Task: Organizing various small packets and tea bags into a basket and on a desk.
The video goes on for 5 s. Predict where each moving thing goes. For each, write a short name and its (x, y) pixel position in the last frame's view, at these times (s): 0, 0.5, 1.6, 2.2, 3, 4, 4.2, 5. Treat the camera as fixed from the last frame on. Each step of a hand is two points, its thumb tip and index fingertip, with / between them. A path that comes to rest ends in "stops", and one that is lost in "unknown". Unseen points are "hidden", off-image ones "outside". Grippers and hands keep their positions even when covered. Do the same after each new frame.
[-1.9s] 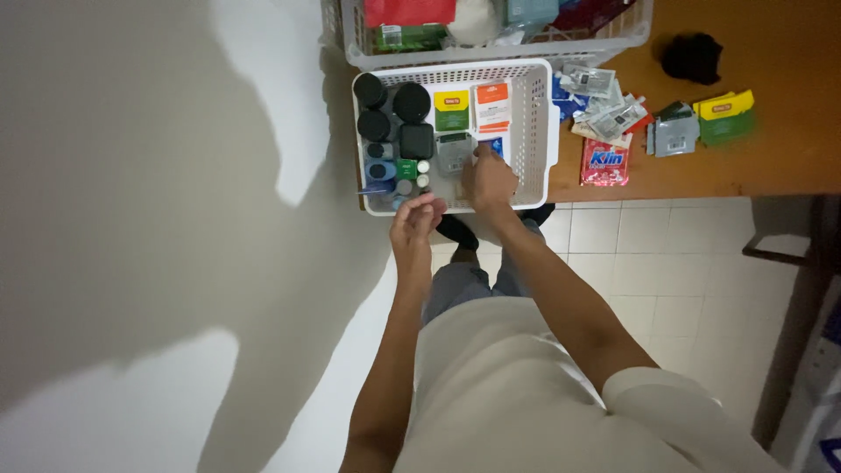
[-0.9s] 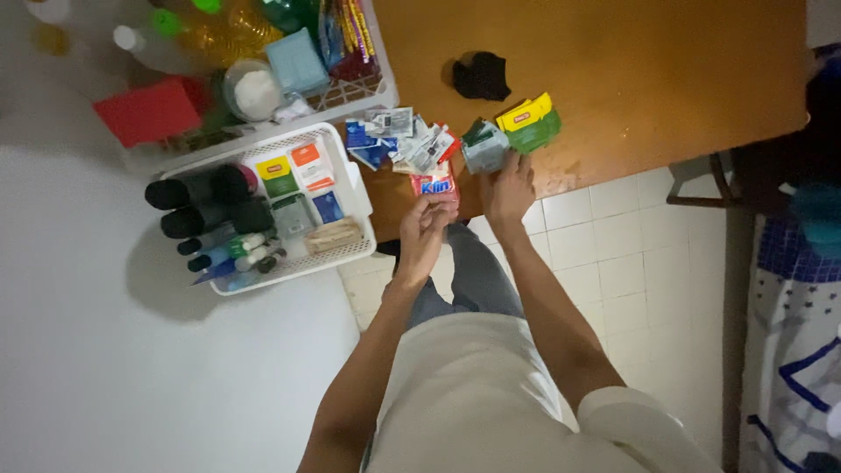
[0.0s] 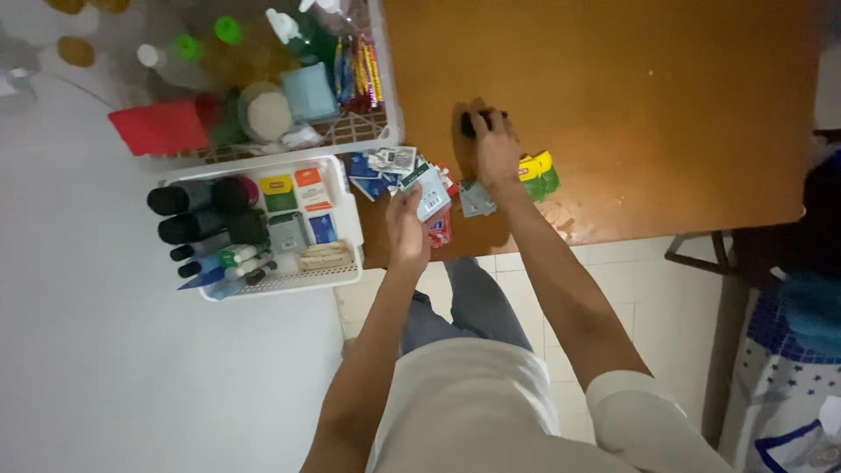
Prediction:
black cloth: (478, 122) (394, 207) (266, 301) (281, 298) (437, 204) (467, 135) stops
grey sachet with dark green edge: (427, 191) (382, 229) (270, 306) (291, 317) (365, 221) (300, 270) (291, 245) (288, 242)
left hand: (416, 185)/(426, 179) (349, 217)/(376, 198) (236, 282)/(268, 260) (266, 286)/(313, 261) (333, 212)/(342, 208) (281, 271)/(292, 263) (244, 293)/(241, 277) (212, 313)/(218, 303)
right hand: (479, 141)/(477, 112) (388, 239)/(370, 209) (285, 328)/(261, 302) (290, 334)/(251, 310) (444, 226)/(431, 203) (312, 279)/(312, 268) (305, 259)/(309, 246) (300, 245)/(305, 234)

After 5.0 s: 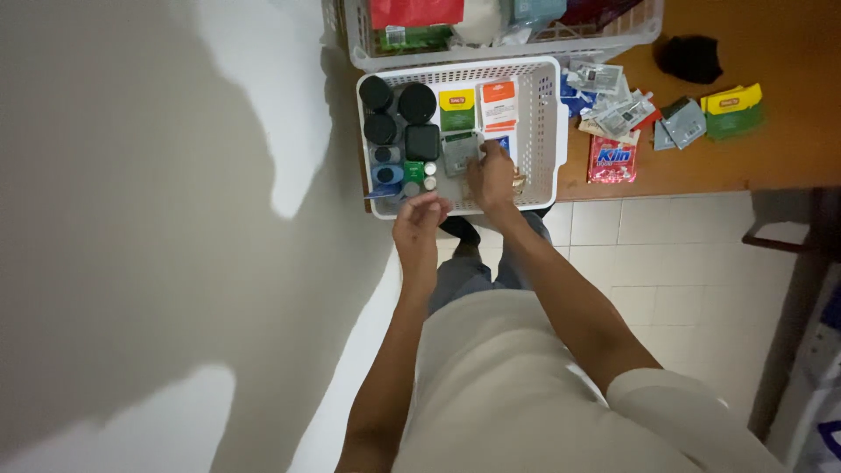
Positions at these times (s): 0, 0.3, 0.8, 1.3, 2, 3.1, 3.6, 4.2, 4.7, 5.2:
black cloth: (690, 58) (690, 58) (690, 58) (690, 58) (690, 58) (584, 135) (560, 204) (601, 215) (664, 166) (703, 115)
yellow and green tea bag: (732, 112) (732, 112) (732, 112) (726, 109) (705, 106) (557, 112) (534, 167) (550, 168) (624, 134) (638, 141)
left hand: (435, 205)/(436, 196) (459, 194)/(461, 183) (673, 161)/(670, 148) (720, 150)/(728, 113) (732, 94)/(715, 86) (550, 134)/(559, 123) (556, 145)/(594, 130) (569, 142)/(605, 152) (632, 124)/(645, 121) (677, 109)/(667, 99)
right hand: (475, 158)/(482, 147) (490, 160)/(497, 148) (732, 130)/(751, 123) (739, 117)/(788, 91) (756, 102)/(758, 105) (597, 159)/(610, 115) (589, 211)/(590, 171) (628, 229)/(634, 199) (685, 178)/(718, 136) (736, 125)/(759, 93)

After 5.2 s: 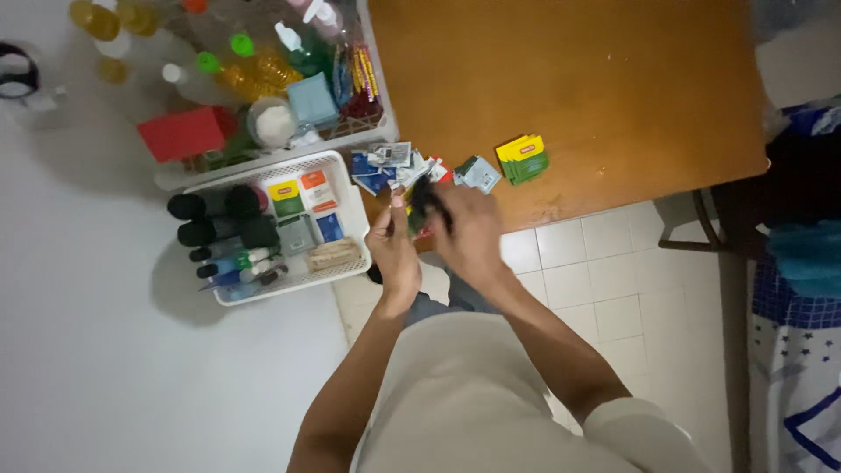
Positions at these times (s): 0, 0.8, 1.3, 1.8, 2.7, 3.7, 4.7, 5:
black cloth: (426, 200) (475, 127) (475, 127) (475, 127) (475, 127) (475, 127) (385, 211) (336, 232)
yellow and green tea bag: (415, 217) (388, 221) (310, 245) (292, 205) (285, 210) stops
yellow and green tea bag: (523, 159) (523, 159) (523, 159) (523, 159) (523, 159) (521, 163) (373, 217) (332, 238)
left hand: (395, 202)/(402, 189) (351, 214)/(362, 203) (254, 272)/(257, 259) (242, 305)/(248, 292) (359, 247)/(363, 236) (489, 181)/(480, 169) (353, 215)/(367, 201) (309, 243)/(325, 230)
right hand: (438, 210)/(439, 185) (439, 166)/(443, 156) (310, 255)/(310, 255) (281, 213)/(291, 213) (453, 203)/(458, 195) (537, 165)/(541, 173) (389, 228)/(377, 196) (335, 264)/(319, 232)

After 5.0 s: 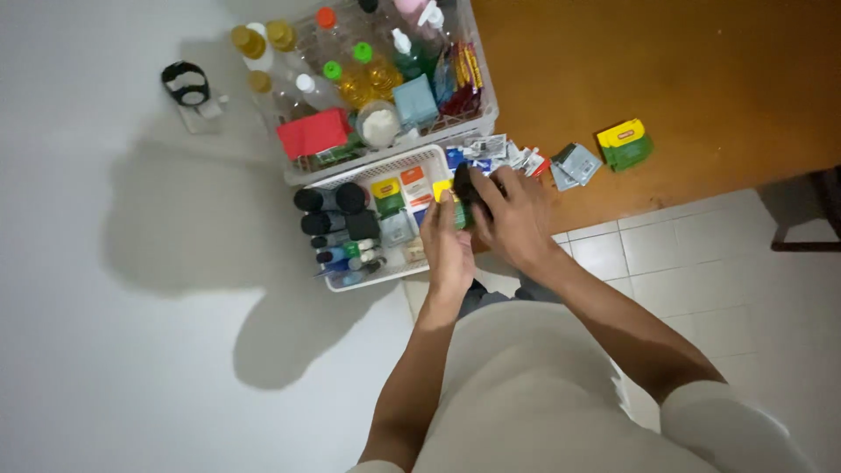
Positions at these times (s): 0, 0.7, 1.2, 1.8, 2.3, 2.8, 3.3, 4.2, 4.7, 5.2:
black cloth: (468, 188) (477, 204) (450, 221) (546, 173) (570, 137) (558, 120) stops
yellow and green tea bag: (451, 204) (424, 222) (442, 231) (511, 184) (510, 175) (469, 195) (388, 236) (380, 193) stops
left hand: (441, 200)/(453, 189) (403, 215)/(422, 201) (442, 207)/(489, 182) (499, 173)/(505, 166) (493, 169)/(503, 165) (453, 194)/(465, 190) (370, 235)/(385, 229) (344, 264)/(346, 255) (440, 225)/(443, 215) (569, 190)/(571, 184)
right hand: (474, 212)/(465, 178) (483, 223)/(475, 197) (467, 241)/(455, 214) (558, 191)/(559, 156) (578, 141)/(579, 112) (538, 133)/(546, 127) (405, 237)/(410, 238) (396, 195)/(401, 193) (495, 194)/(497, 186) (624, 151)/(646, 130)

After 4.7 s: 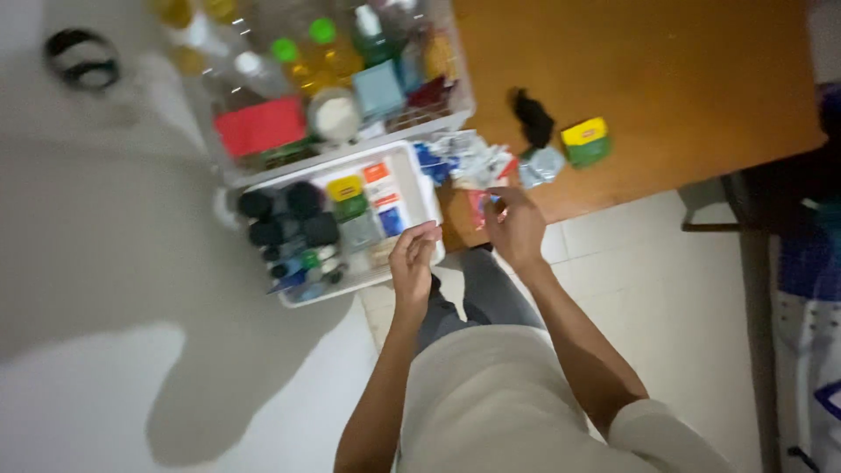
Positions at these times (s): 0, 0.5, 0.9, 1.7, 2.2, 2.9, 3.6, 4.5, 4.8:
black cloth: (532, 120) (532, 120) (532, 120) (539, 116) (466, 220) (421, 238) (439, 283) (555, 149) (548, 101)
yellow and green tea bag: (586, 142) (586, 142) (592, 153) (514, 179) (459, 189) (405, 255) (427, 243) (499, 180) (487, 190)
left hand: (429, 237)/(431, 225) (560, 201)/(560, 194) (559, 195)/(560, 186) (518, 169)/(520, 163) (446, 202)/(455, 189) (383, 244)/(407, 221) (410, 224)/(455, 211) (488, 175)/(491, 174) (482, 187)/(482, 184)
right hand: (487, 204)/(488, 194) (604, 159)/(625, 138) (616, 154)/(623, 155) (546, 131)/(561, 95) (490, 233)/(476, 202) (435, 260)/(432, 239) (456, 303)/(445, 274) (571, 154)/(573, 135) (558, 107)/(569, 79)

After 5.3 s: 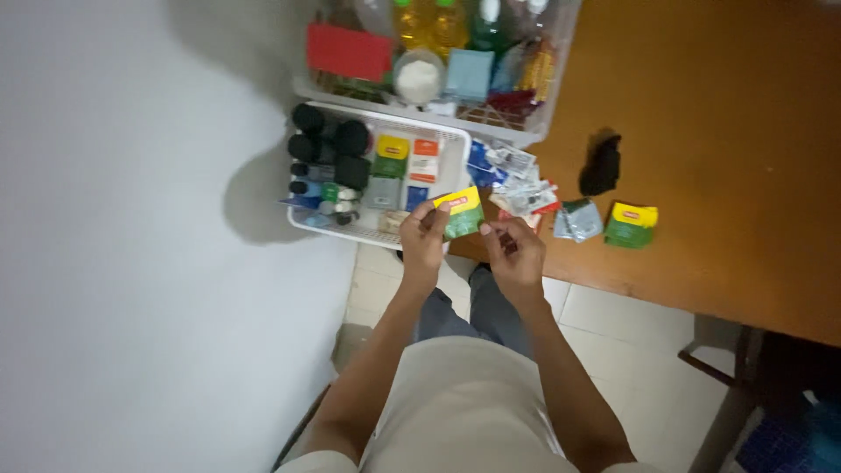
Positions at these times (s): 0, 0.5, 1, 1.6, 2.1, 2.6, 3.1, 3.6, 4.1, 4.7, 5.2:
black cloth: (602, 166) (602, 166) (602, 166) (602, 166) (602, 166) (602, 166) (602, 166) (596, 168) (495, 220) (459, 228) (421, 238)
yellow and green tea bag: (460, 212) (383, 172) (381, 154) stops
yellow and green tea bag: (631, 225) (631, 225) (631, 225) (631, 225) (631, 225) (616, 224) (578, 222) (518, 211) (507, 195) (430, 214) (401, 234)
left hand: (445, 205)/(452, 199) (327, 211)/(334, 199) (302, 217)/(313, 208) (377, 214)/(386, 206) (530, 244)/(535, 237) (570, 244)/(571, 237) (592, 215)/(589, 208) (526, 205)/(532, 201) (477, 200)/(499, 197) (404, 211)/(419, 205) (407, 202)/(453, 215)
right hand: (485, 228)/(489, 225) (389, 187)/(396, 189) (387, 164)/(394, 168) (439, 201)/(444, 194) (611, 226)/(655, 223) (641, 231)/(657, 233) (620, 230)/(618, 231) (599, 176)/(612, 152) (494, 238)/(503, 209) (455, 234)/(460, 214) (415, 256)/(413, 233)

